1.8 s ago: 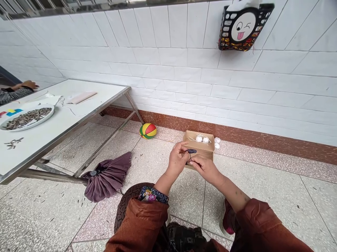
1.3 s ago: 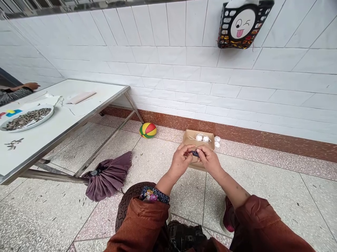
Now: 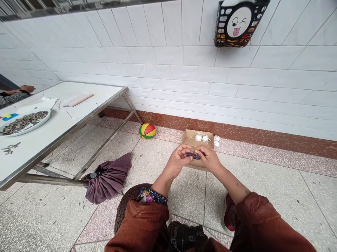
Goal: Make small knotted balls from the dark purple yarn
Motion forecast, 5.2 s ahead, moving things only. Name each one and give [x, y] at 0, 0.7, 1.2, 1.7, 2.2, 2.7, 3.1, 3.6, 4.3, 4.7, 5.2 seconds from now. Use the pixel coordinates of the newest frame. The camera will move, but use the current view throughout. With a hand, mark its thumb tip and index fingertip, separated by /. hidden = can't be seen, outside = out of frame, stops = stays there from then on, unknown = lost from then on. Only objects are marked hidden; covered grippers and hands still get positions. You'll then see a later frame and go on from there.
small dark purple yarn bundle: [193, 155] [193, 152] [195, 159] [195, 159] [190, 152] [190, 151] [195, 159] [189, 151] [191, 156] [185, 145] [204, 159]
left hand: [194, 158]/[191, 149] [192, 155]/[188, 147] [195, 161]/[192, 148] [196, 162]/[193, 147] [191, 155]/[187, 143] [190, 152]/[185, 141] [196, 161]/[194, 146] [190, 153]/[186, 140] [195, 160]/[192, 144] [184, 148]/[178, 137] [202, 159]/[198, 141]
right hand: [196, 151]/[194, 153] [195, 153]/[193, 156] [198, 152]/[195, 154] [198, 153]/[195, 156] [193, 163]/[191, 164] [191, 162]/[188, 163] [197, 156]/[195, 158] [191, 167]/[189, 169] [196, 160]/[193, 162] [188, 168]/[187, 170] [204, 144]/[201, 146]

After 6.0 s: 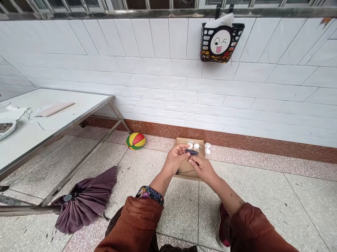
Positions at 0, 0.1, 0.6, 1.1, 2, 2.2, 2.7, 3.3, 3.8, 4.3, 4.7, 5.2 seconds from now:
small dark purple yarn bundle: [192, 152] [191, 151] [193, 158] [190, 153] [185, 155] [181, 153] [193, 167] [187, 159] [187, 155] [192, 161] [187, 158] [193, 164]
left hand: [192, 154]/[189, 147] [192, 153]/[189, 149] [193, 159]/[192, 151] [189, 156]/[188, 150] [186, 157]/[182, 152] [184, 155]/[179, 149] [193, 171]/[191, 156] [189, 163]/[187, 151] [190, 160]/[189, 151] [193, 166]/[192, 152] [189, 161]/[188, 149] [195, 167]/[192, 152]
right hand: [190, 160]/[188, 162] [190, 162]/[188, 163] [196, 156]/[193, 157] [190, 162]/[188, 163] [189, 163]/[187, 164] [187, 167]/[187, 169] [197, 151]/[194, 151] [191, 161]/[188, 162] [190, 167]/[187, 169] [194, 157]/[192, 160] [188, 167]/[186, 168] [195, 156]/[194, 159]

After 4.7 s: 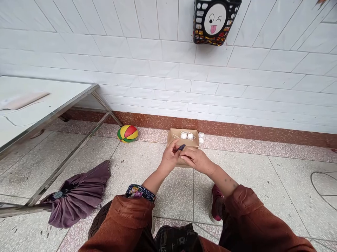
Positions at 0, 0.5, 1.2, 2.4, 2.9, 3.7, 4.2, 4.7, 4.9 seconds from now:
small dark purple yarn bundle: [181, 148] [187, 152] [181, 145] [186, 148] [182, 145] [182, 148] [179, 146] [189, 157] [188, 152]
left hand: [183, 150]/[181, 139] [189, 156]/[186, 141] [183, 148]/[176, 137] [189, 151]/[183, 137] [185, 149]/[180, 138] [184, 151]/[178, 138] [180, 148]/[175, 138] [191, 160]/[186, 142] [189, 156]/[183, 140]
right hand: [182, 156]/[180, 157] [189, 145]/[188, 148] [183, 156]/[182, 157] [189, 156]/[188, 158] [188, 154]/[185, 156] [187, 153]/[184, 154] [184, 156]/[181, 156] [188, 150]/[187, 152] [190, 147]/[188, 150]

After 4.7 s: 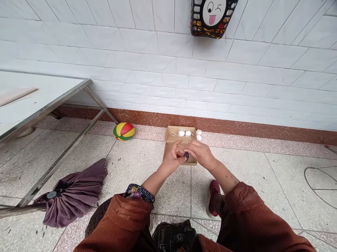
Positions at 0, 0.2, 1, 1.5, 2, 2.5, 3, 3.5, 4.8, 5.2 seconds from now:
small dark purple yarn bundle: [186, 155] [186, 151] [187, 153] [176, 145] [186, 156] [174, 144] [178, 148] stops
left hand: [189, 158]/[183, 140] [187, 154]/[181, 138] [188, 157]/[183, 140] [178, 147]/[172, 137] [187, 160]/[185, 144] [176, 146]/[170, 135] [182, 151]/[175, 138] [183, 153]/[179, 138] [182, 154]/[178, 138] [184, 154]/[183, 141]
right hand: [186, 148]/[185, 150] [187, 145]/[185, 148] [188, 145]/[185, 147] [181, 155]/[179, 157] [184, 150]/[184, 151] [180, 157]/[178, 158] [182, 157]/[180, 159] [185, 148]/[184, 151] [182, 155]/[180, 158] [186, 150]/[185, 152]

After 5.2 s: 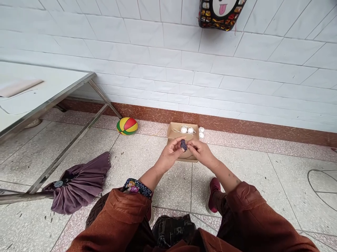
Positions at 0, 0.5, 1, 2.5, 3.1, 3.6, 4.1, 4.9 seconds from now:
small dark purple yarn bundle: [183, 144] [179, 144] [181, 145] [185, 152] [183, 144] [188, 153] [181, 147] [181, 149]
left hand: [187, 150]/[186, 138] [184, 148]/[183, 140] [183, 144]/[183, 141] [186, 150]/[183, 150] [182, 146]/[182, 142] [188, 154]/[185, 148] [185, 149]/[180, 143] [187, 152]/[182, 141]

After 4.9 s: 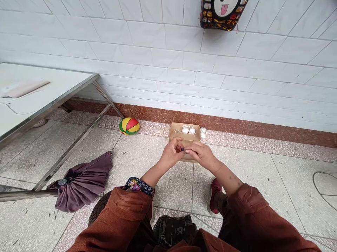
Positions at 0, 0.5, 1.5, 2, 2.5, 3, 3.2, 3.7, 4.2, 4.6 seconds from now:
small dark purple yarn bundle: [182, 149] [186, 144] [183, 145] [190, 156] [182, 143] [187, 150] [182, 142] [187, 155] [184, 147] [185, 148]
left hand: [188, 152]/[183, 141] [184, 145]/[177, 135] [180, 143]/[176, 134] [188, 153]/[186, 142] [178, 142]/[174, 133] [182, 148]/[181, 138] [178, 142]/[175, 133] [184, 153]/[183, 142] [182, 148]/[182, 140] [186, 150]/[183, 143]
right hand: [187, 151]/[183, 152] [185, 152]/[182, 153] [182, 153]/[180, 154] [189, 144]/[186, 145] [182, 155]/[179, 156] [188, 145]/[186, 148] [182, 153]/[179, 155] [186, 147]/[185, 150] [188, 144]/[188, 148] [189, 144]/[190, 147]

